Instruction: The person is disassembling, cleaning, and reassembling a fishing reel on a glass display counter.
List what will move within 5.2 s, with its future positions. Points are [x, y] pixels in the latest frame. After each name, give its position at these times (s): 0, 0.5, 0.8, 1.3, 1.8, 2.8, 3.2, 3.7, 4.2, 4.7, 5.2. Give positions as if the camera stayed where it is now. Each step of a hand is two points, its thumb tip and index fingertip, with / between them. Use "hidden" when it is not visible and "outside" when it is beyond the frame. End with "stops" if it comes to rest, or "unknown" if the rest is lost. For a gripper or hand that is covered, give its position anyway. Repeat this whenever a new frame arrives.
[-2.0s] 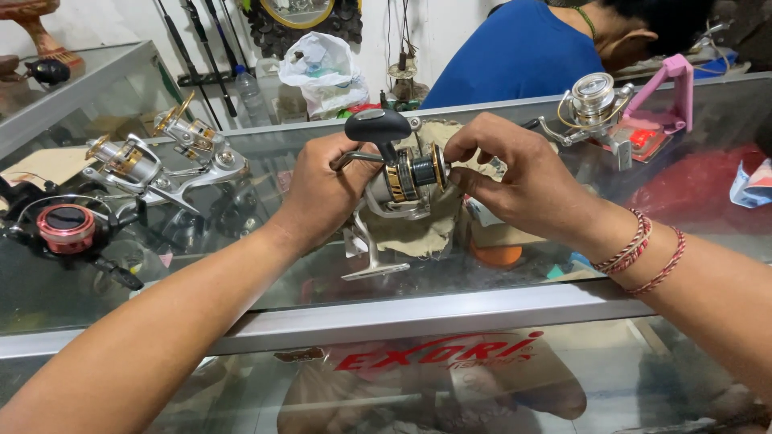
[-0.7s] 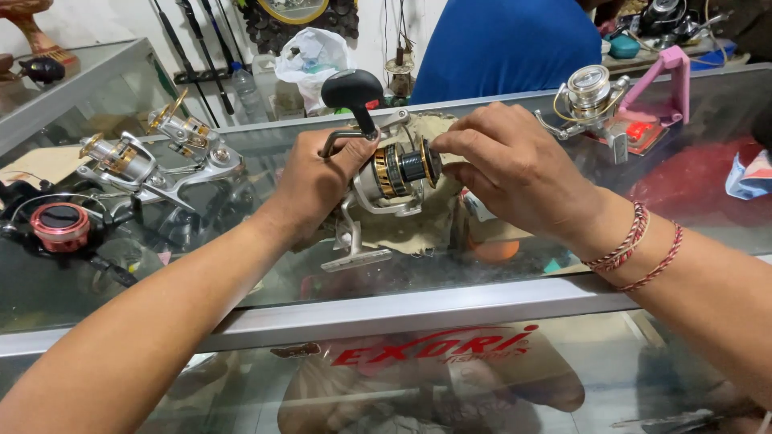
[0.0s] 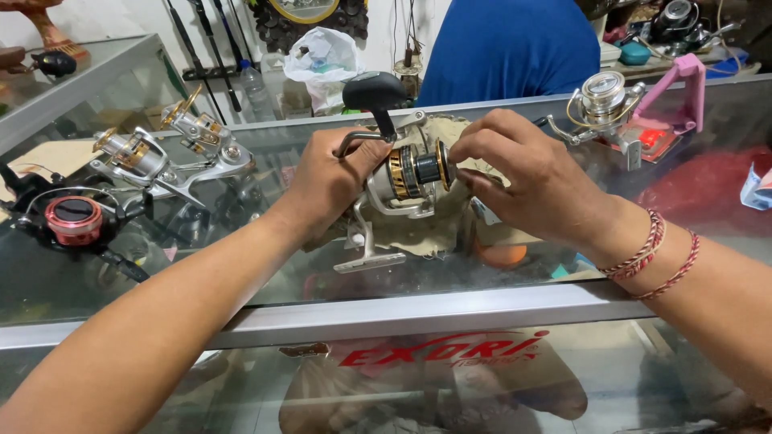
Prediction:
silver and gold spinning reel: [399, 178] [404, 186] [399, 181] [404, 188] [400, 183] [403, 191] [392, 183] [385, 170] [395, 185] [392, 182] [383, 168]
tattered beige cloth: [427, 229] [427, 229] [427, 229] [427, 229] [427, 229] [427, 229] [427, 229] [427, 229] [450, 180] [450, 127] [445, 153]
round silver drag knob: [451, 165] [457, 173] [450, 169] [458, 178] [453, 171] [458, 181] [450, 172] [440, 147] hidden hidden hidden
left hand: [387, 142]/[362, 174] [399, 138]/[392, 174] [384, 137]/[385, 175] [397, 142]/[392, 175] [394, 141]/[369, 180] [397, 139]/[385, 179] [395, 140]/[365, 181] [375, 132]/[356, 167] [389, 143]/[383, 176] [381, 142]/[378, 171] [368, 132]/[357, 172]
right hand: [461, 172]/[456, 160] [463, 162]/[465, 183] [460, 172]/[449, 156] [465, 164]/[468, 188] [462, 168]/[456, 154] [464, 158]/[466, 183] [463, 170]/[455, 161] [461, 221]/[445, 195] [469, 148]/[460, 147] [451, 195]/[452, 150] [453, 194]/[442, 125]

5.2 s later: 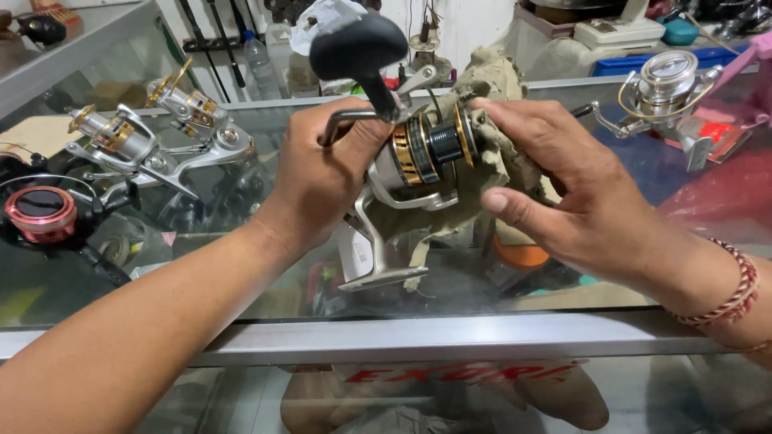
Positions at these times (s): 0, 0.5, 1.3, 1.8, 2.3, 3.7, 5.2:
silver and gold spinning reel: [405, 159] [420, 164] [437, 159] [438, 164] [443, 155] [440, 150] [441, 181]
tattered beige cloth: [492, 145] [531, 111] [537, 167] [521, 184] [532, 194] [529, 215] [540, 128]
left hand: [390, 114]/[373, 162] [405, 102]/[374, 171] [446, 176]/[429, 141] [451, 180]/[436, 133] [451, 168]/[428, 159] [443, 170]/[424, 127] [442, 153]/[428, 149]
right hand: [491, 194]/[482, 108] [475, 227]/[506, 97] [533, 167]/[499, 116] [515, 167]/[497, 104] [514, 156]/[511, 99] [543, 139]/[508, 106] [505, 151]/[523, 201]

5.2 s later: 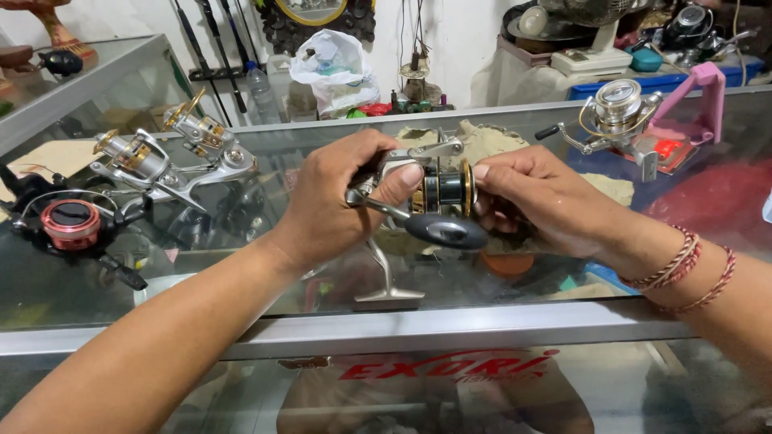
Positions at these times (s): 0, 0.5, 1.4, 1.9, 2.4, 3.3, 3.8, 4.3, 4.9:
silver and gold spinning reel: [417, 193] [405, 191] [419, 111] [529, 80] [609, 150] [563, 183] [556, 200] [558, 214] [552, 203]
round silver drag knob: [475, 189] [465, 175] hidden hidden [633, 119] [572, 149] [584, 165] [579, 166] [573, 167]
left hand: [414, 168]/[405, 166] [406, 158]/[415, 145] [399, 88]/[402, 99] [514, 134]/[486, 72] [402, 302]/[395, 247] [488, 194]/[506, 191] [553, 154]/[564, 155] [576, 146]/[546, 145] [559, 183]/[585, 161]
right hand: [472, 167]/[490, 210] [470, 193]/[470, 169] [520, 173]/[481, 136] [584, 186]/[600, 247] [626, 243]/[673, 287] [615, 249]/[670, 290] [609, 258]/[676, 294] [607, 262]/[671, 294] [606, 263]/[678, 297]

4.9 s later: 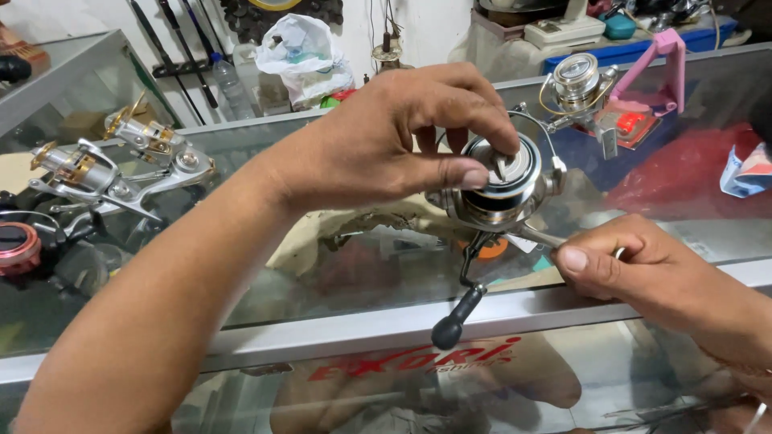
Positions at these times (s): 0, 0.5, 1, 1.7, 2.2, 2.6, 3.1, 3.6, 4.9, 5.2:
silver and gold spinning reel: [497, 195] [511, 212] [515, 197] [508, 199] [498, 201] [503, 203] [500, 195] [506, 204] [515, 204] [504, 206]
round silver drag knob: [504, 162] [472, 184] [506, 179] [500, 182] [491, 181] [493, 183] [487, 181] [500, 186] [513, 181] [505, 181]
left hand: [491, 179]/[516, 155] [495, 177]/[439, 208] [501, 221]/[523, 152] [501, 220]/[502, 177] [500, 223]/[482, 174] [494, 225]/[516, 177] [505, 224]/[471, 179] [508, 227]/[518, 160] [500, 227]/[504, 184] [498, 223]/[511, 180]
right hand: [558, 251]/[629, 280] [550, 281]/[619, 301] [575, 263]/[627, 295] [571, 256]/[632, 288] [558, 260]/[626, 288] [555, 257]/[624, 291] [565, 258]/[627, 289] [563, 260]/[628, 285] stops

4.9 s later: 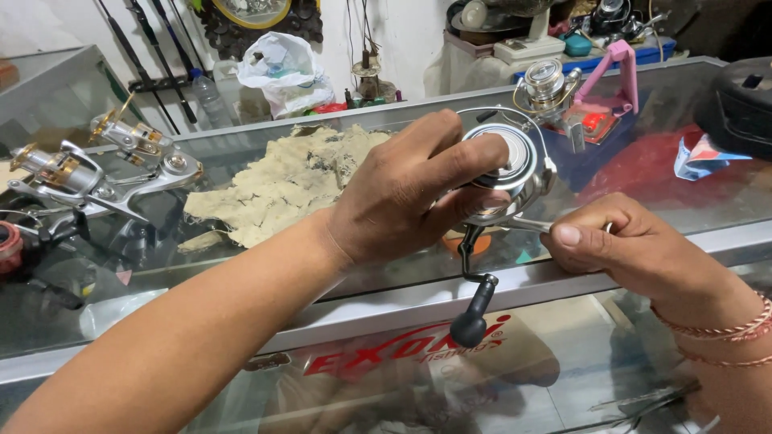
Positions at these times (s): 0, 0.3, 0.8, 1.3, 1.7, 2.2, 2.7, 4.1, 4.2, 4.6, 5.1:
silver and gold spinning reel: [507, 181] [497, 184] [494, 182] [496, 181] [505, 162] [500, 131] [392, 93] [393, 160] [399, 161] stops
tattered beige cloth: [296, 183] [296, 183] [296, 183] [296, 183] [296, 183] [345, 199] [304, 194] stops
round silver drag knob: [507, 153] [499, 154] [491, 157] [495, 161] [510, 126] [511, 81] [396, 36] [414, 141] [421, 144] stops
left hand: [497, 196]/[498, 157] [494, 194]/[504, 154] [503, 203]/[475, 154] [500, 200]/[516, 143] [481, 173]/[470, 50] [367, 209]/[358, 221] [381, 138]/[395, 72] [418, 197]/[419, 149] stops
right hand: [557, 230]/[612, 254] [555, 230]/[612, 253] [552, 231]/[612, 252] [554, 232]/[611, 254] [570, 215]/[621, 242] [555, 175]/[606, 210] [450, 133]/[498, 159] [438, 141]/[411, 142] [451, 138]/[418, 149] [428, 145]/[424, 131] [430, 141]/[446, 140]

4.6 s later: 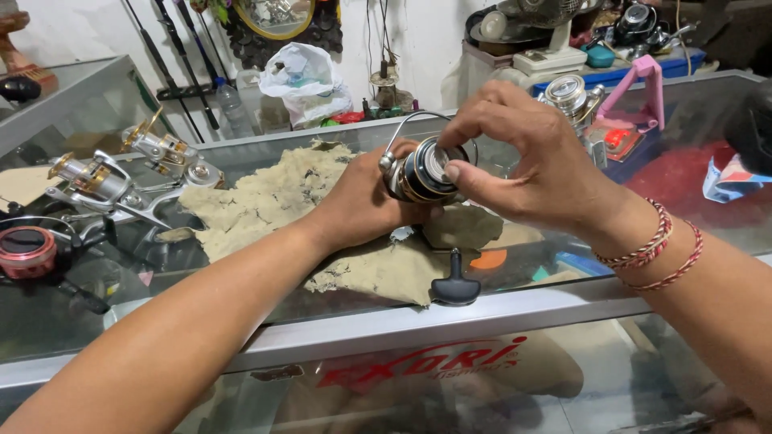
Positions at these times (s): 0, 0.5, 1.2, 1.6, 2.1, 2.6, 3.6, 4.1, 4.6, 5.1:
silver and gold spinning reel: [417, 176] [420, 176] [422, 176] [419, 177] [419, 176] [420, 175] [428, 174] [434, 173] [405, 137] [414, 118]
round silver drag knob: [442, 162] [441, 160] [449, 161] [447, 165] [449, 165] [450, 165] [475, 141] [579, 207] [573, 210] [573, 210]
left hand: [441, 215]/[436, 164] [441, 213]/[438, 160] [441, 213]/[439, 160] [437, 211]/[440, 162] [439, 211]/[439, 161] [439, 214]/[438, 163] [442, 214]/[438, 163] [445, 217]/[440, 162] [431, 180]/[423, 139] [425, 171]/[422, 125]
right hand: [449, 164]/[446, 151] [451, 161]/[467, 159] [460, 147]/[452, 147] [448, 162]/[448, 150] [446, 187]/[441, 148] [466, 171]/[453, 169] [530, 119]/[486, 140] [600, 199]/[595, 212] [513, 135]/[513, 117] [463, 139]/[406, 158]

